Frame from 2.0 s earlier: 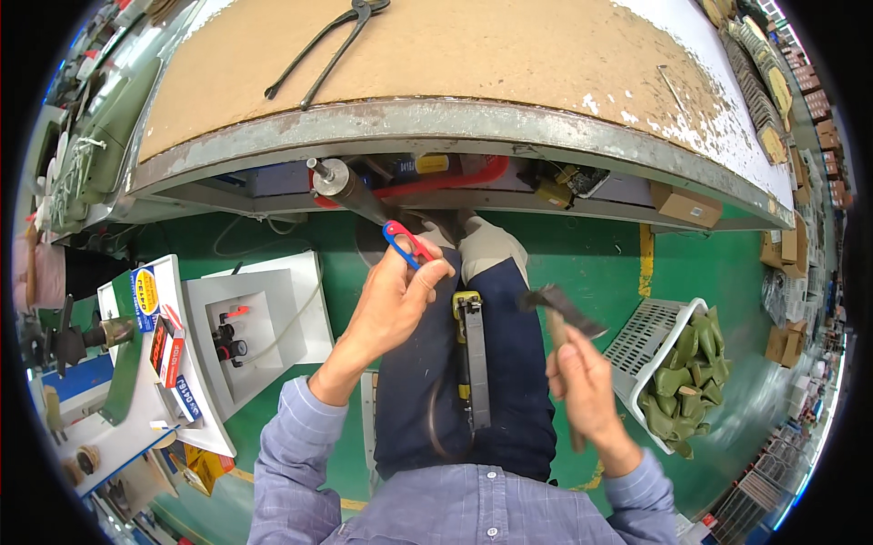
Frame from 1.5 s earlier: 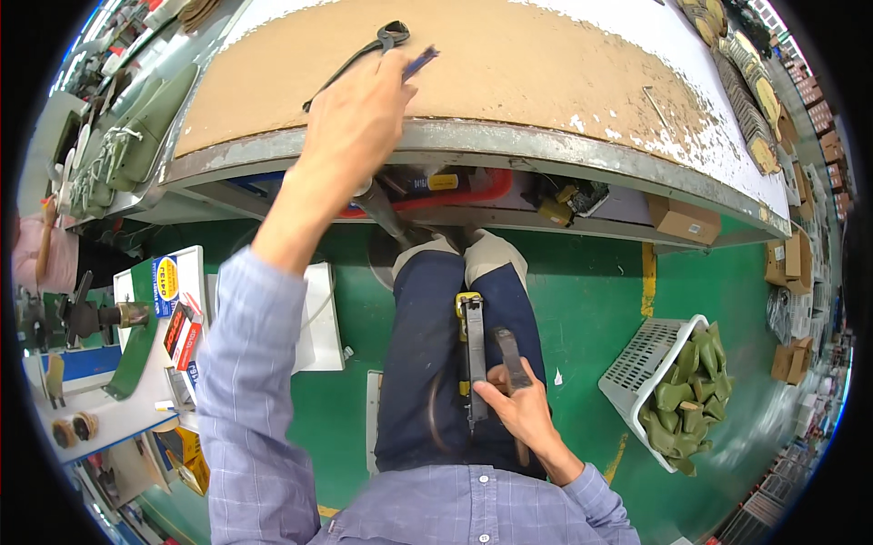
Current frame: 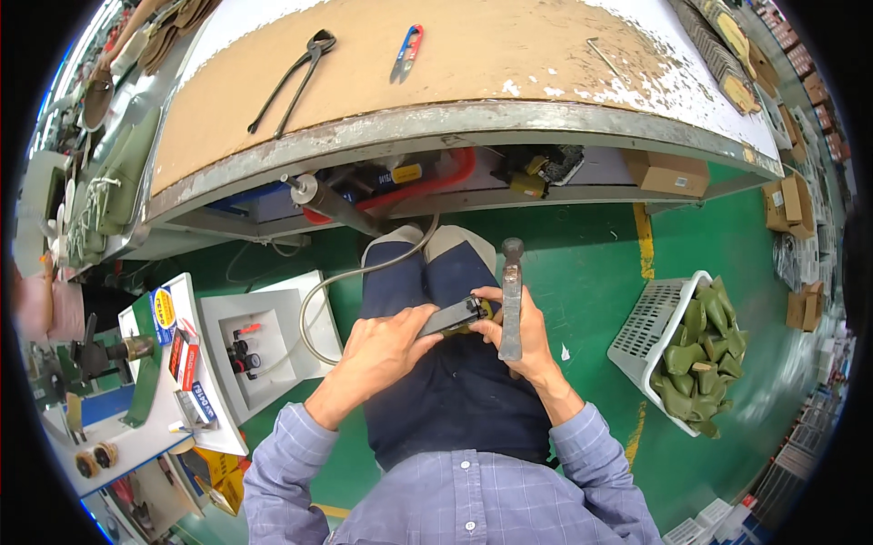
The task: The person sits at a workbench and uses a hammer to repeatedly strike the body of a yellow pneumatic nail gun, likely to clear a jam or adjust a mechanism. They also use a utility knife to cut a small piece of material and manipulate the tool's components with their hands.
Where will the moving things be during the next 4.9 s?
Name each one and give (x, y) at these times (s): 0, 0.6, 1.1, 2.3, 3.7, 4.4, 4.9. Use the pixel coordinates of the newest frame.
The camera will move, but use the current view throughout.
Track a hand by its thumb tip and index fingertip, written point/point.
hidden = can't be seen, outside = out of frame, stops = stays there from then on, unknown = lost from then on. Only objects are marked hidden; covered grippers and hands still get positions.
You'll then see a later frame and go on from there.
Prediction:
wooden-handled hammer: (511, 311) (579, 294) (546, 306) (556, 308) (520, 284) (557, 151) (554, 103)
yellow and black pneumatic nail gun: (450, 319) (453, 315) (454, 318) (455, 316) (418, 299) (412, 315) (404, 310)
left hand: (436, 339)/(432, 312) (444, 334)/(433, 309) (444, 339)/(436, 314) (447, 337)/(435, 313) (439, 325)/(414, 312) (422, 346)/(397, 329) (410, 349)/(385, 326)
right hand: (475, 324)/(490, 290) (559, 313)/(562, 275) (526, 321)/(528, 283) (518, 324)/(527, 304) (499, 287)/(498, 296) (547, 174)/(555, 131) (481, 219)/(482, 212)

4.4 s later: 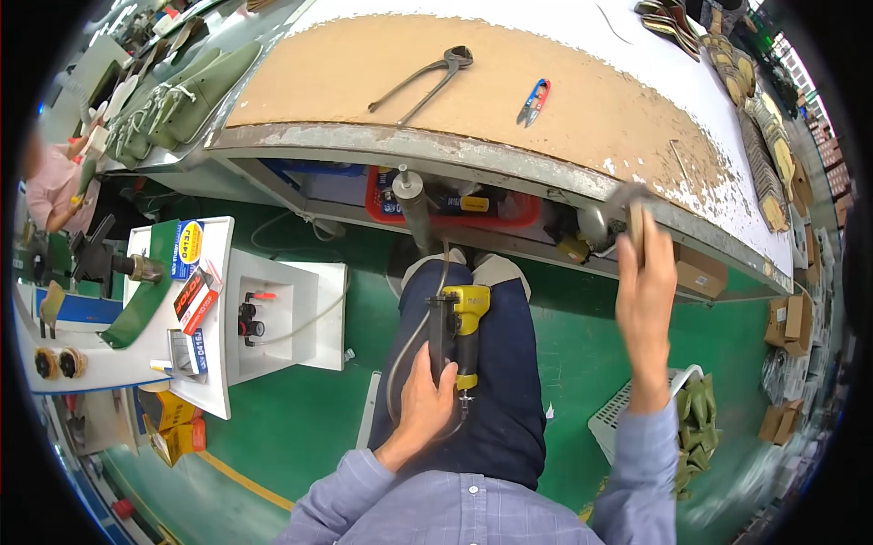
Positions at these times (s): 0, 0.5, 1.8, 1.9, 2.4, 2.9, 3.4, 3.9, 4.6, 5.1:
wooden-handled hammer: (633, 232) (642, 192) stops
yellow and black pneumatic nail gun: (454, 334) (455, 328) (480, 340) (478, 341) (485, 349) (488, 351) (488, 352) (486, 354) (484, 355) (491, 352)
left hand: (452, 365)/(429, 343) (443, 365)/(427, 337) (446, 367)/(463, 334) (446, 367)/(462, 334) (452, 373)/(471, 340) (451, 374)/(472, 344) stops
right hand: (622, 248)/(638, 216) (558, 268)/(559, 263) (522, 340)/(522, 325) (525, 337)/(524, 323) (531, 331)/(524, 319) (535, 335)/(532, 329) (533, 335)/(533, 332) (529, 337)/(531, 327) (532, 337)/(531, 328) (540, 335)/(542, 329)

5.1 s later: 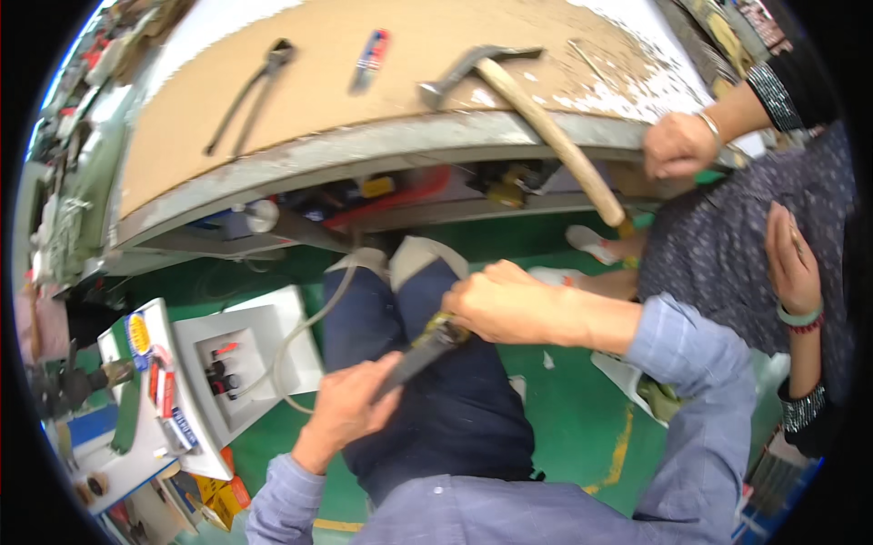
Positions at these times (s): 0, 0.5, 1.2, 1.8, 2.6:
right hand: (470, 320)/(470, 312) (474, 325)/(468, 316) (467, 324)/(468, 320) (460, 322)/(461, 316) (468, 336)/(467, 330)

